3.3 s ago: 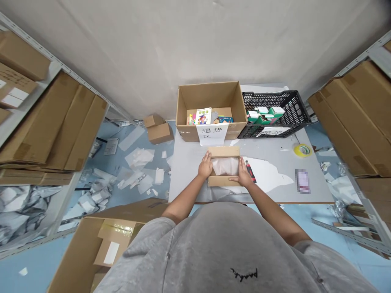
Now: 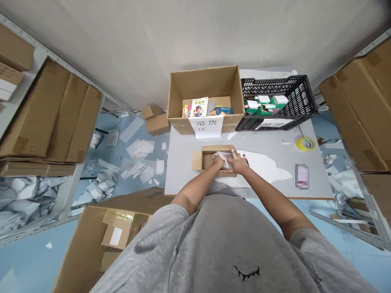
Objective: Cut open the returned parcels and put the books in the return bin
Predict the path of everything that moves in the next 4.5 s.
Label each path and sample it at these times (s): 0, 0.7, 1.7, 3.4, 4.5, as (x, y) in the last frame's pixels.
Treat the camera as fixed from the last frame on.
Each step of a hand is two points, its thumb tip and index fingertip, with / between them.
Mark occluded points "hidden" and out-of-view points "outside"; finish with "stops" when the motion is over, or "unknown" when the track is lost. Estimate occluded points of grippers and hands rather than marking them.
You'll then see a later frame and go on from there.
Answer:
small yellow picture book: hidden hidden (222, 145) (238, 147) (235, 147)
right hand: (225, 172)/(223, 156) (222, 159)/(220, 152) (230, 145)/(228, 142) (242, 150)/(234, 141) (240, 150)/(236, 141)

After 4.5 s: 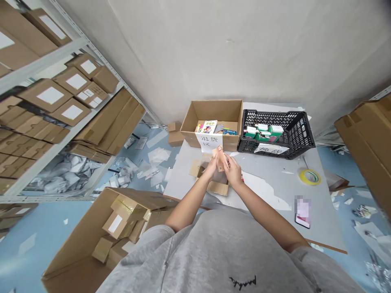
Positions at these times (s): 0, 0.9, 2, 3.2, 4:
small yellow picture book: (220, 159) (218, 169) (218, 157) (207, 127) (207, 127)
right hand: (224, 161)/(223, 155) (224, 169)/(222, 167) (223, 155)/(226, 147) (210, 128)/(209, 124) (231, 181)/(234, 171)

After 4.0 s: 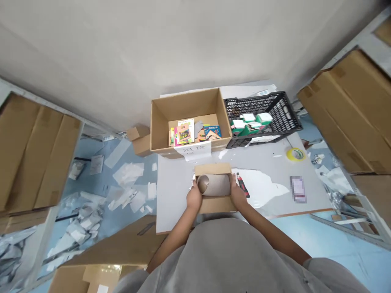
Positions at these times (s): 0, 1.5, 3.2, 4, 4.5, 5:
large taped cardboard parcel: hidden hidden (100, 270) (107, 266) (109, 269) outside
small yellow-taped labelled parcel: outside outside (108, 284) outside (121, 280) hidden
left hand: (198, 190)/(196, 181) (189, 219)/(185, 211) (107, 287)/(99, 292) outside outside unknown
right hand: (236, 190)/(234, 176) (211, 200)/(204, 193) (112, 290)/(107, 264) (109, 271)/(116, 249) (110, 269)/(116, 255) outside/(72, 292)

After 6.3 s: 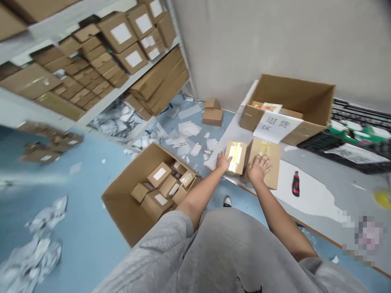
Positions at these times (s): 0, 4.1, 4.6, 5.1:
large taped cardboard parcel: (264, 161) (256, 163) stops
small yellow-taped labelled parcel: (236, 157) (226, 162) stops
cardboard parcel with white label: hidden (227, 149) (225, 141) (227, 146)
left hand: (232, 158)/(221, 152) (223, 150)/(223, 148) (221, 140)/(221, 140) (222, 144)/(214, 135)
right hand: (251, 163)/(257, 155) (234, 151)/(241, 148) (230, 142)/(236, 141) (245, 153)/(249, 148)

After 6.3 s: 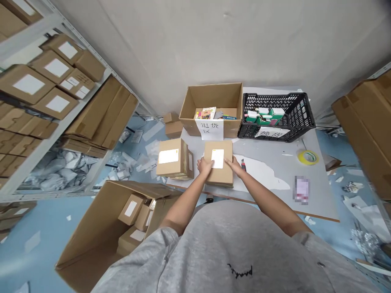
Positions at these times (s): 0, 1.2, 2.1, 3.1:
large taped cardboard parcel: (218, 162) (229, 161) (221, 161) (221, 160)
red and black utility knife: (243, 165) (243, 165) (244, 169) (237, 154)
left hand: (212, 161)/(205, 157) (218, 161)/(216, 165) (211, 153)/(200, 148) (208, 163)/(202, 162)
right hand: (224, 158)/(228, 154) (235, 144)/(241, 139) (246, 167)/(245, 169) (235, 156)/(235, 153)

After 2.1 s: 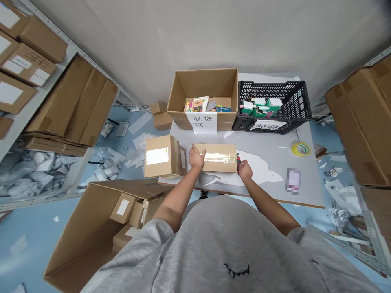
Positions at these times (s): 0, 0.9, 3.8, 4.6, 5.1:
red and black utility knife: (239, 164) (232, 150) (241, 166) (242, 164) (240, 168)
left hand: (204, 150)/(192, 144) (202, 161)/(196, 159) (210, 160)/(200, 146) (233, 157)/(234, 146) (233, 157)/(235, 147)
right hand: (241, 162)/(240, 164) (230, 152)/(230, 149) (240, 157)/(237, 162) (236, 160)/(242, 160) (240, 160)/(239, 161)

